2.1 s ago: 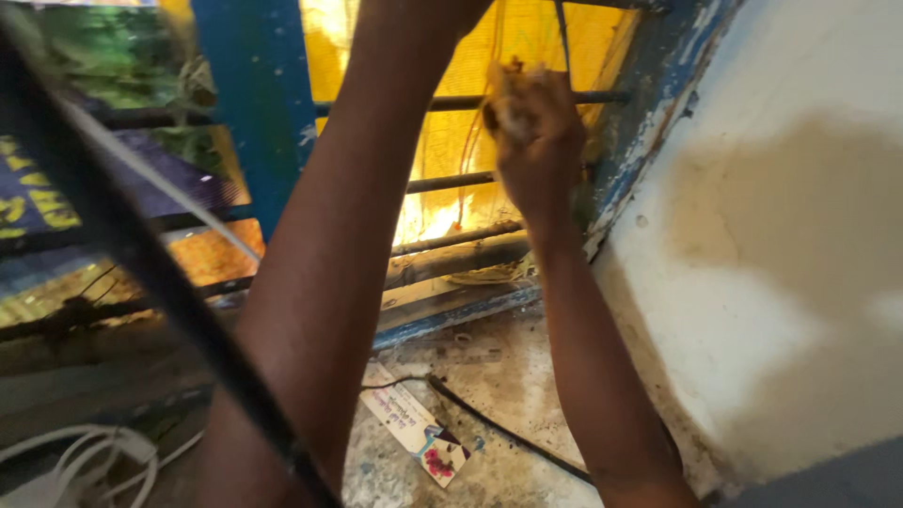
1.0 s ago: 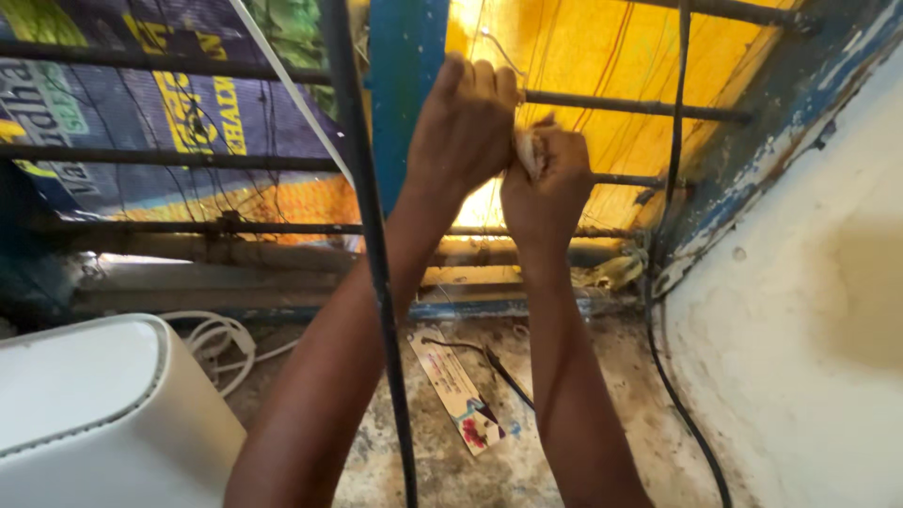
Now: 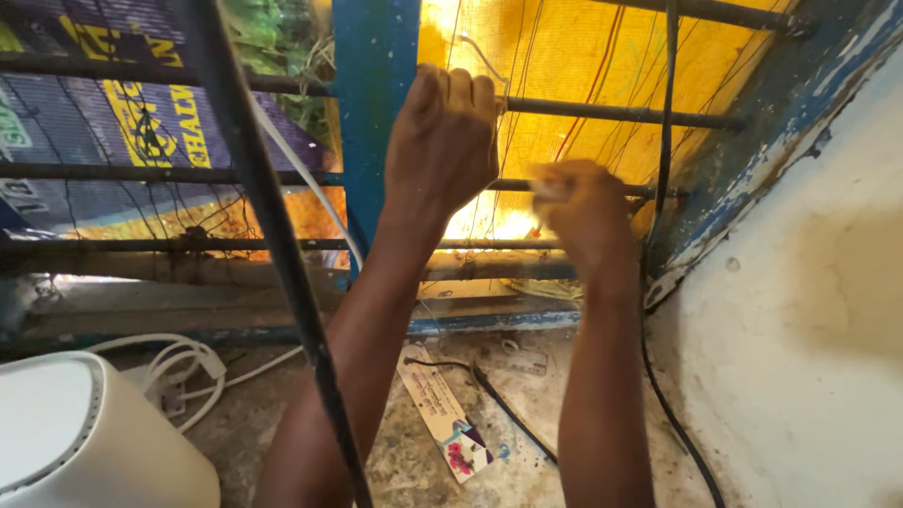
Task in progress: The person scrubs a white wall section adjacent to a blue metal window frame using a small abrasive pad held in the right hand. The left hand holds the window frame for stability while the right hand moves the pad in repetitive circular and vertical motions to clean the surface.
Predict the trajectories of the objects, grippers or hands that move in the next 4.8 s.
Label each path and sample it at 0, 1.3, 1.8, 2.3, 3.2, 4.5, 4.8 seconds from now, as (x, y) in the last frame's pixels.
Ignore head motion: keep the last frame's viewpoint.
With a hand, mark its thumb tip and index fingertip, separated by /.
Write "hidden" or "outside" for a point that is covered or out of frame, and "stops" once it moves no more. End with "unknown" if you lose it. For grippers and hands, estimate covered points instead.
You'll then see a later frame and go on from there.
small crumpled beige scrubbing rag: (550, 188) (533, 189) (573, 181) (602, 158) (523, 244) (488, 225) (497, 204)
left hand: (496, 102)/(471, 105) (493, 106)/(471, 112) (490, 102)/(467, 111) (492, 105)/(469, 111) (485, 107)/(467, 112) (470, 117)/(470, 109) (470, 116)/(472, 103)
right hand: (538, 196)/(544, 174) (518, 194)/(528, 172) (556, 174)/(562, 161) (568, 164)/(614, 146) (513, 248)/(520, 227) (470, 268)/(462, 235) (489, 245)/(481, 211)

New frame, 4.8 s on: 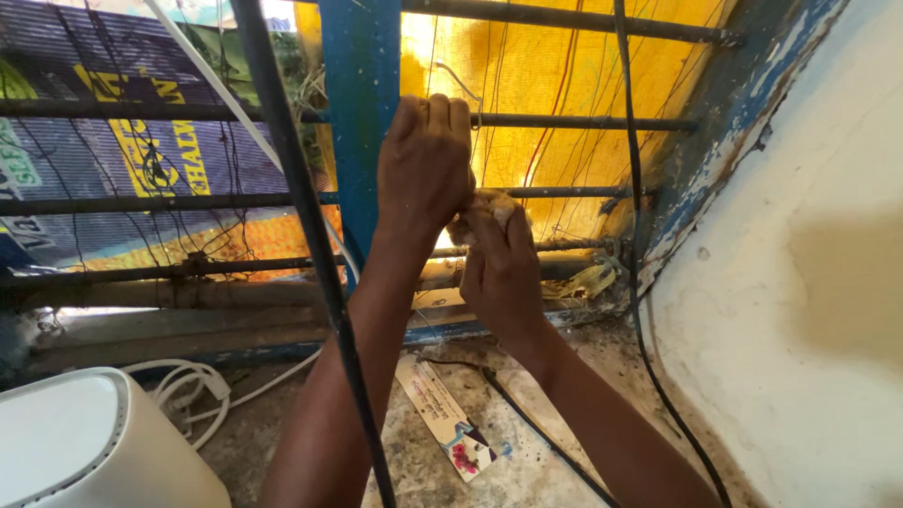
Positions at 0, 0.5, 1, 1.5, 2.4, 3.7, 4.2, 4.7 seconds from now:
small crumpled beige scrubbing rag: (484, 212) (507, 192) (497, 166) (493, 148) (503, 64) hidden hidden hidden
left hand: (452, 133)/(453, 121) (469, 136)/(455, 119) (469, 146)/(456, 134) (421, 25)/outside (425, 13)/(425, 19) (431, 26)/(434, 23) (442, 36)/(426, 12) (406, 3)/outside
right hand: (479, 250)/(469, 219) (509, 190)/(523, 177) (487, 188)/(481, 166) (497, 135)/(512, 140) (489, 91)/(491, 52) outside unknown

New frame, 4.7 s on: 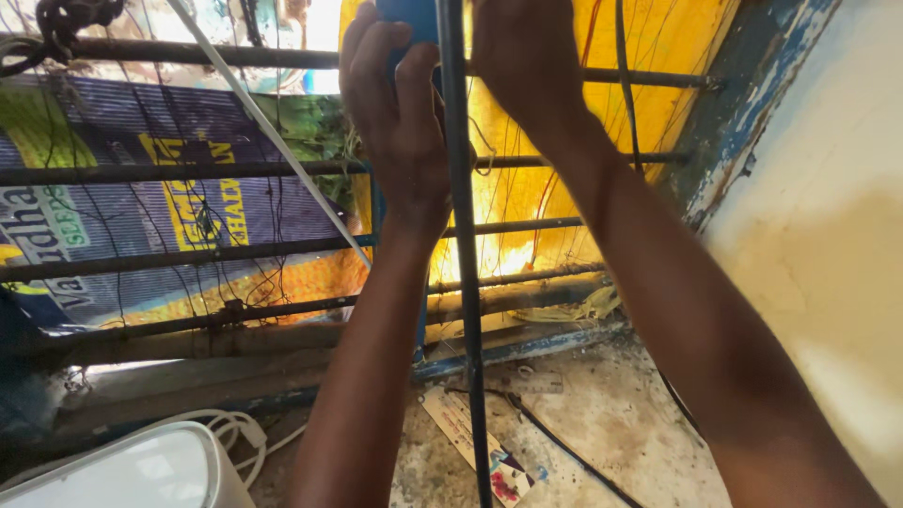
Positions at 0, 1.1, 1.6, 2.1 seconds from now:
left hand: (435, 64)/(431, 50) (458, 77)/(443, 55) (448, 78)/(436, 59) (455, 85)/(449, 51)
right hand: (477, 6)/(480, 3) (585, 10)/(590, 35) unknown

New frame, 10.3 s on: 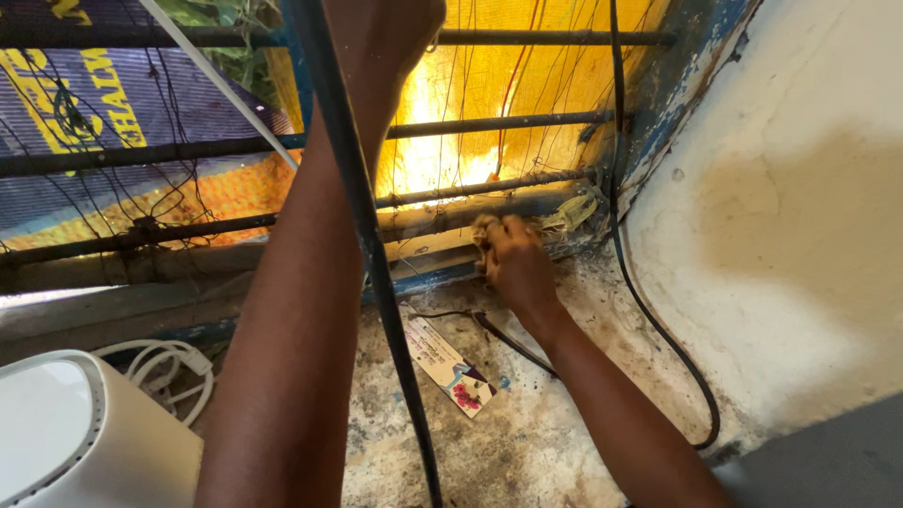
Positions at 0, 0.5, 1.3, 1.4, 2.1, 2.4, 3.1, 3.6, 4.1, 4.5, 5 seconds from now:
small crumpled beige scrubbing rag: (487, 237) (463, 248) (444, 254) (457, 248) (495, 245) (468, 255) (525, 238) (501, 245) (496, 243) (507, 246) (530, 213)
right hand: (487, 247)/(486, 226) (455, 256)/(460, 244) (440, 298)/(415, 264) (462, 291)/(440, 254) (484, 259)/(483, 241) (466, 269)/(465, 255) (506, 265)/(510, 252) (484, 264)/(481, 254) (491, 262)/(485, 246) (494, 253)/(495, 252) (530, 232)/(524, 220)

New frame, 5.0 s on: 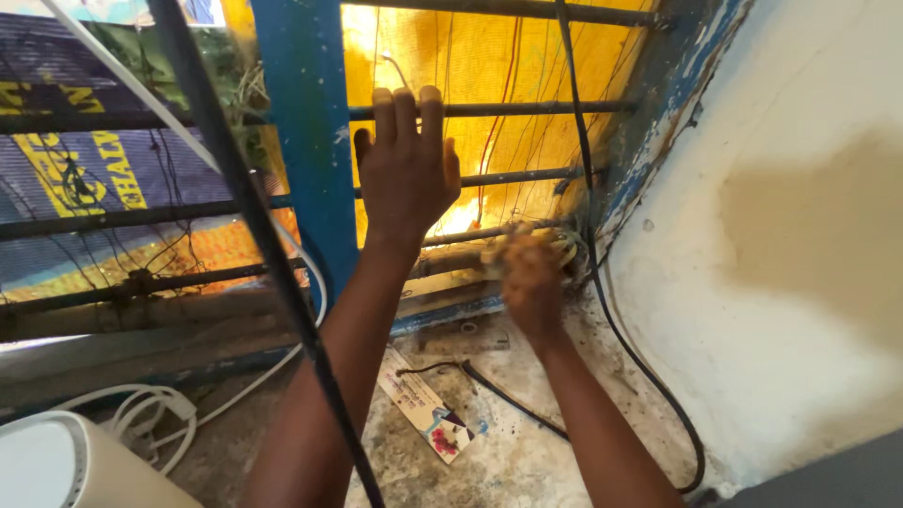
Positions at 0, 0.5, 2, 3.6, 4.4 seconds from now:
small crumpled beige scrubbing rag: (514, 248) (504, 231) (485, 188) (630, 139) (638, 154)
right hand: (514, 266)/(508, 255) (490, 255)/(487, 244) (492, 216)/(483, 210) (641, 152)/(633, 143) (616, 184)/(615, 162)

